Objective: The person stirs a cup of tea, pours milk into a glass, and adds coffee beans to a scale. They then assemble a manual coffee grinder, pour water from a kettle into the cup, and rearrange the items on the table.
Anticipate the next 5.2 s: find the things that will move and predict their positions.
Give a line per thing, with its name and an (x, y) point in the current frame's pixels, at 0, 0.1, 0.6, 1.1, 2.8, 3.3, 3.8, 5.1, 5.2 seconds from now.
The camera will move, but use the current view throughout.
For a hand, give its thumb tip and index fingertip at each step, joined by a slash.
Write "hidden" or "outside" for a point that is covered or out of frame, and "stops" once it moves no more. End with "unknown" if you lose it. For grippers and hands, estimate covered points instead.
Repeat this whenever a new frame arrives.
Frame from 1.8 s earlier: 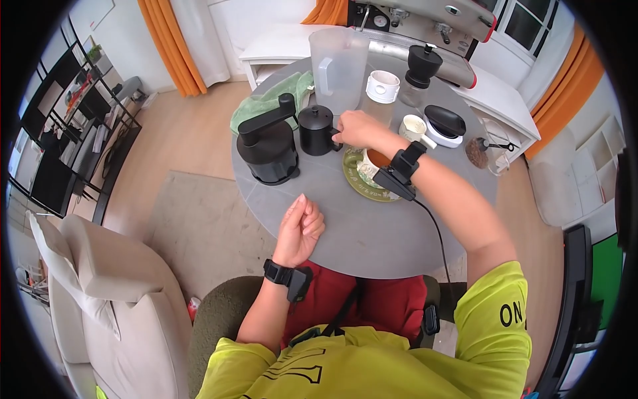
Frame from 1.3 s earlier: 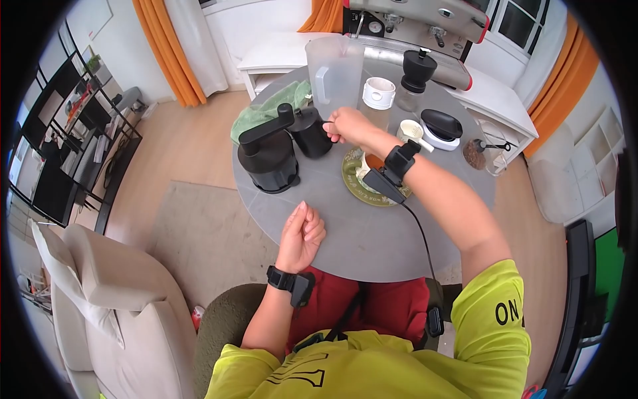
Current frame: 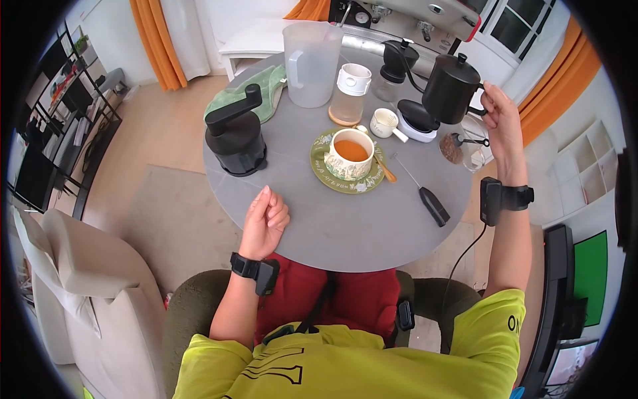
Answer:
black gooseneck kettle: (451, 90) (450, 95) (446, 130) (442, 120) (418, 124) (359, 69) (294, 108) (288, 118) (288, 118)
left hand: (264, 187)/(271, 204) (264, 188)/(271, 204) (264, 187)/(271, 204) (263, 187)/(270, 204) (263, 187)/(271, 203) (278, 191)/(283, 208) stops
right hand: (490, 82)/(495, 101) (489, 85)/(495, 105) (474, 106)/(490, 126) (464, 90)/(484, 107) (429, 91)/(449, 104) (405, 59)/(409, 73) (319, 96)/(317, 104) (310, 107)/(316, 113) (328, 92)/(332, 97)

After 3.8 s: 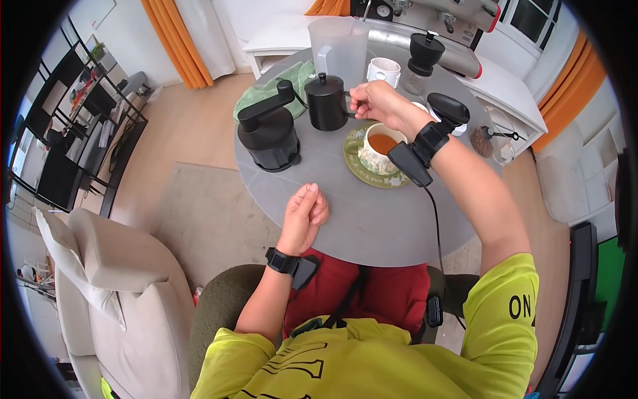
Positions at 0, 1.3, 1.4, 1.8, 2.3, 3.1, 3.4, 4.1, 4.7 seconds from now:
floral teacup with green handle: (382, 151) (382, 151) (382, 151) (382, 151) (382, 151) (384, 151) (388, 167) (393, 192) (394, 193)
green patterned saucer: (378, 158) (378, 158) (378, 158) (378, 158) (378, 158) (382, 158) (385, 175) (390, 199) (391, 200)
gold spoon: (412, 154) (412, 154) (412, 154) (412, 154) (412, 154) (412, 154) (412, 154) (416, 191) (428, 180)
left hand: (313, 185)/(317, 202) (312, 184)/(319, 201) (314, 184)/(319, 202) (305, 150)/(308, 175) (352, 158)/(339, 144) (359, 169)/(346, 150) (361, 186)/(348, 167) (363, 210)/(350, 188) (363, 191)/(361, 189)
right hand: (350, 90)/(349, 99) (342, 102)/(348, 107) (359, 87)/(363, 92) (469, 147)/(460, 149) (469, 201)/(476, 192) (465, 207)/(476, 191) (464, 206)/(476, 190) (429, 214)/(433, 199) (452, 197)/(446, 192)

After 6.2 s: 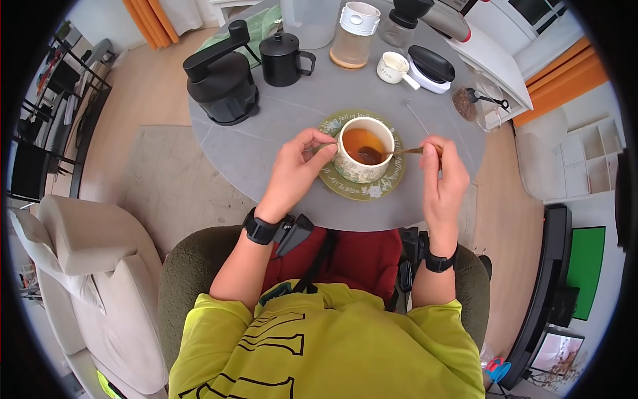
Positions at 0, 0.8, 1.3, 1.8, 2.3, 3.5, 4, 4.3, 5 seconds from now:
gold spoon: (399, 153) (418, 155) (450, 157) (432, 153) (445, 165) (445, 148) (431, 152) (441, 150) (428, 145)
right hand: (427, 146)/(425, 143) (421, 153)/(421, 152) (429, 151)/(432, 148) (408, 151)/(409, 145) (422, 159)/(421, 156) (420, 154)/(420, 147) (408, 157)/(408, 150) (426, 151)/(426, 145) (418, 149)/(418, 144)

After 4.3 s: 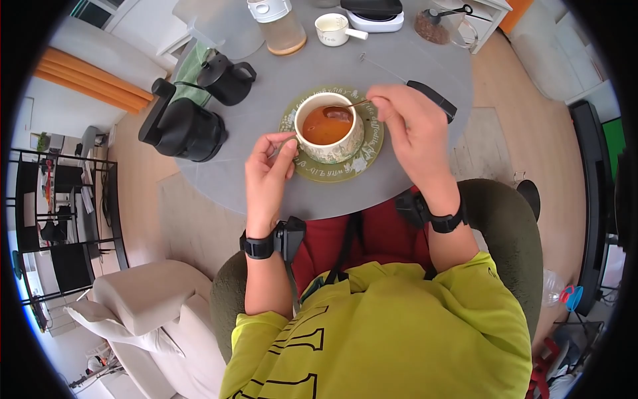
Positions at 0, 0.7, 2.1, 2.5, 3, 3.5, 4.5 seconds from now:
gold spoon: (355, 104) (345, 108) (329, 113) (351, 124) (344, 109) (330, 114) (348, 110)
right hand: (377, 103)/(374, 97) (366, 106)/(364, 100) (358, 104)/(350, 102) (378, 107)/(372, 108) (373, 99)/(368, 99) (356, 106)/(349, 104) (374, 99)/(370, 98)

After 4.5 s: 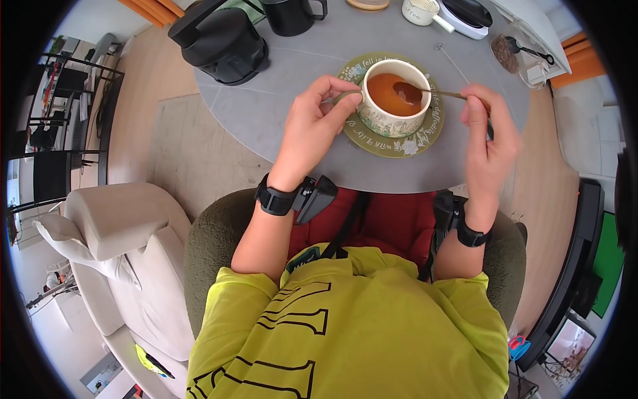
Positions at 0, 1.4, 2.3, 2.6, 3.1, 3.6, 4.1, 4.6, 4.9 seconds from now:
gold spoon: (439, 93) (440, 96) (429, 109) (429, 90) (446, 102) (446, 96) (453, 85) stops
left hand: (357, 98)/(357, 94) (357, 98)/(357, 92) (357, 98)/(357, 92) (357, 98)/(356, 92) (357, 99)/(356, 93) (353, 98)/(350, 92) (354, 94)/(352, 105) (362, 91)/(352, 119) (362, 89)/(352, 115)
right hand: (469, 96)/(465, 93) (469, 102)/(468, 96) (456, 110)/(454, 103) (463, 102)/(457, 93) (497, 121)/(486, 113) (499, 113)/(486, 103) (491, 111)/(478, 100) (488, 115)/(477, 107) (491, 116)/(479, 108)

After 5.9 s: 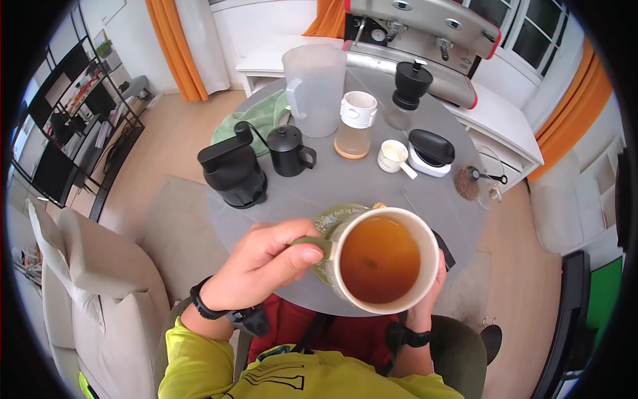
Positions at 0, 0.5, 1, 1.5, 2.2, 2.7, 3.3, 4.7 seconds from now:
floral teacup with green handle: (381, 259) (378, 258) (374, 260) (370, 267) (371, 265) (375, 263) (371, 260) (368, 288)
gold spoon: (381, 206) hidden hidden hidden hidden hidden hidden (383, 220)
left hand: (317, 247)/(308, 264) (309, 244)/(301, 262) (305, 249)/(298, 266) (312, 260)/(299, 274) (303, 255)/(294, 270) (305, 252)/(299, 268) (304, 250)/(299, 264) (278, 314)/(278, 289)

